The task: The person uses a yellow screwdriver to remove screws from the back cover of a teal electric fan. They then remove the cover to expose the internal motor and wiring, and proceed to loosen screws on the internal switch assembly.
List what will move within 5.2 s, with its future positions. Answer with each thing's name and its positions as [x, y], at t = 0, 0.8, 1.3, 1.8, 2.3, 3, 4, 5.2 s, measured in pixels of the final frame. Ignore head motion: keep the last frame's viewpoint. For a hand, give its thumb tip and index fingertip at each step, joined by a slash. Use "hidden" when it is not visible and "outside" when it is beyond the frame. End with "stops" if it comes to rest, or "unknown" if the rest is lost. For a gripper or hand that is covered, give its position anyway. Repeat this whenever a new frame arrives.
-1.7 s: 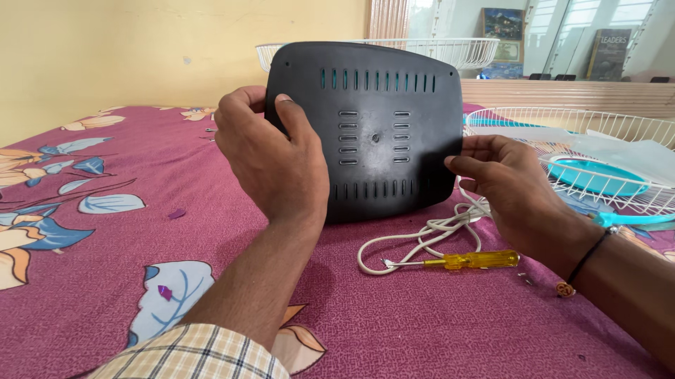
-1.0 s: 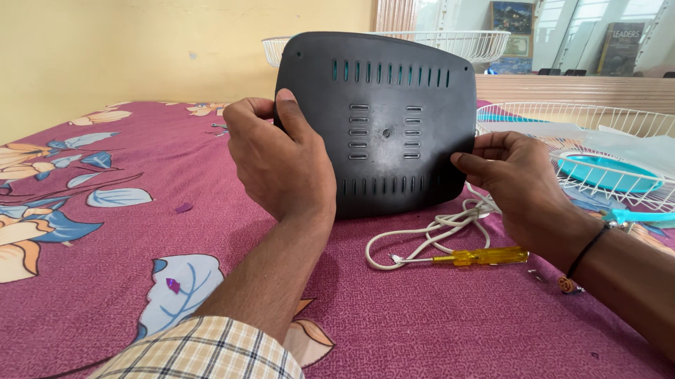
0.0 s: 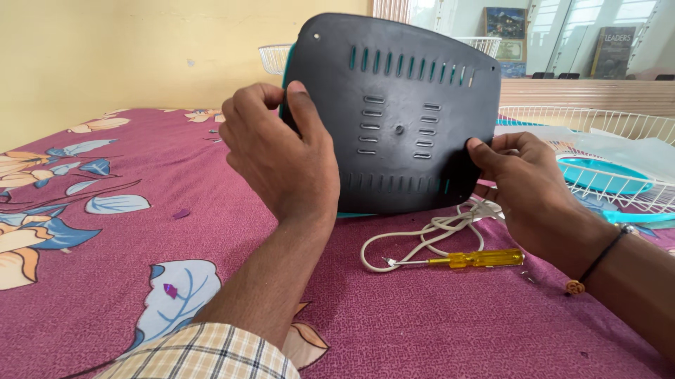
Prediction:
black vented base cover: [397, 120] [438, 115] [401, 156] [405, 165] [478, 159] [648, 119] [625, 123] [569, 142]
left hand: [299, 85]/[281, 98] [348, 72]/[345, 88] [291, 114]/[312, 125] [248, 99]/[248, 99] [392, 68]/[378, 53] [514, 109]/[511, 104] [507, 127]/[507, 118] [490, 138]/[490, 118]
right hand: [473, 142]/[477, 153] [532, 114]/[508, 121] [508, 109]/[473, 132] [514, 133]/[482, 148] [607, 124]/[558, 144] outside outside/[658, 132] [640, 130]/[635, 143]

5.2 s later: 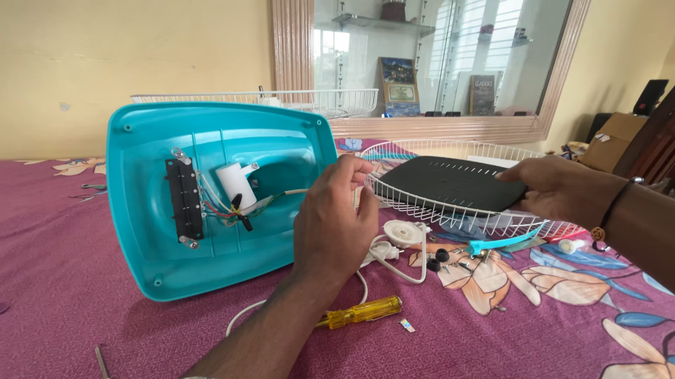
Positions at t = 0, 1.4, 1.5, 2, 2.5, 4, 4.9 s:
black vented base cover: [451, 182] [439, 202] stops
yellow screwdriver: [350, 315] [345, 323] [347, 323] [372, 258] [314, 154] [242, 159] [237, 184]
teal electric fan body: [221, 195] [221, 195] [221, 195] [238, 199] [233, 199] [241, 195] [240, 195]
left hand: [368, 190]/[366, 170] [133, 158]/[113, 118] [133, 161]/[94, 115] [174, 173]/[145, 169] [187, 172]/[114, 134] [214, 179]/[183, 153] [211, 176]/[180, 152]
right hand: [501, 171]/[502, 181] [340, 344]/[331, 315] [339, 349]/[329, 320] [367, 241]/[363, 253] [314, 164]/[318, 157] [248, 156]/[246, 168] [245, 179]/[255, 209]

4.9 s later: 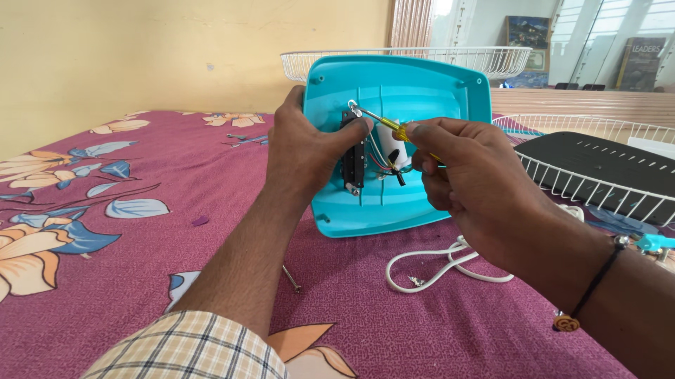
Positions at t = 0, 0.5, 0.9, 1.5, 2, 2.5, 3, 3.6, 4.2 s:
yellow screwdriver: [404, 133] [403, 139] [406, 136] [417, 105] [391, 110] [412, 118] [403, 110] [379, 105] [410, 105]
right hand: [412, 128]/[420, 159] [414, 132]/[415, 157] [420, 132]/[409, 150] [418, 111]/[406, 99] [413, 125]/[396, 112] [405, 131]/[388, 112] [406, 104]/[401, 116] [400, 106]/[394, 111] [403, 114]/[392, 104]

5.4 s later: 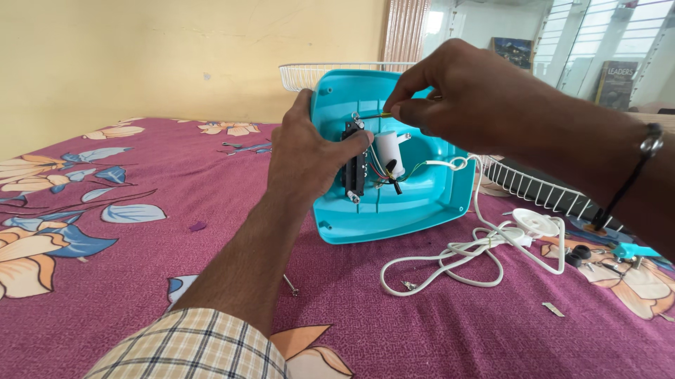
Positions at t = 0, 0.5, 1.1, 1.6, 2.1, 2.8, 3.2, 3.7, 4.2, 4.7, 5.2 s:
yellow screwdriver: [394, 114] [406, 125] [447, 102] [411, 141] [409, 150] [402, 142] [400, 132] [403, 134] [395, 131] [414, 125] [421, 130]
right hand: [394, 114]/[391, 112] [403, 139]/[392, 126] [452, 96]/[442, 108] [429, 133]/[413, 140] [424, 141]/[427, 161] [418, 138]/[402, 146] [418, 131]/[416, 136] [415, 121]/[392, 146] [418, 131]/[419, 133] [402, 126]/[403, 125] [423, 151]/[420, 132]

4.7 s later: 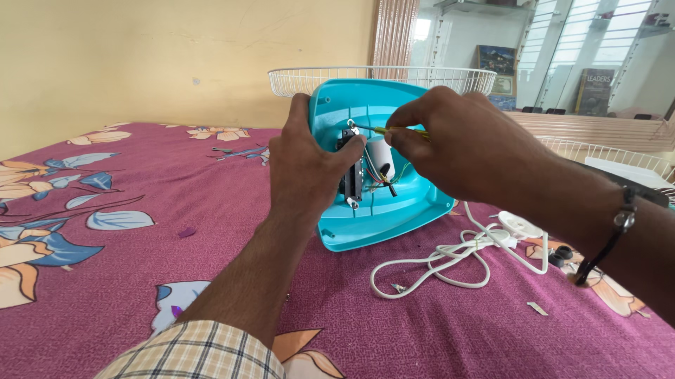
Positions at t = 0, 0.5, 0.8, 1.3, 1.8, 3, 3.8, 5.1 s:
yellow screwdriver: [403, 132] [410, 136] [428, 144] [402, 153] [400, 142] [420, 149] [401, 162] [394, 135]
right hand: [390, 133]/[392, 132] [411, 157]/[409, 138] [437, 150]/[428, 150] [414, 144]/[421, 163] [414, 140]/[408, 143] [432, 142]/[414, 157] [412, 151]/[380, 166] [409, 132]/[401, 137]

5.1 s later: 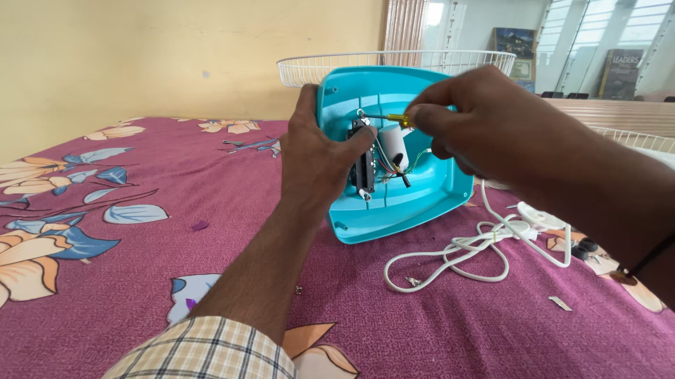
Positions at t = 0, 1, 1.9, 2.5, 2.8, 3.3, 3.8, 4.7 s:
yellow screwdriver: [406, 120] [429, 140] [416, 144] [419, 106] [437, 110] [417, 142] [416, 144] [416, 113]
right hand: [422, 117]/[414, 123] [443, 129]/[434, 143] [431, 137]/[438, 153] [419, 114]/[415, 99] [432, 129]/[436, 100] [434, 135]/[421, 153] [425, 133]/[413, 151] [414, 119]/[417, 114]

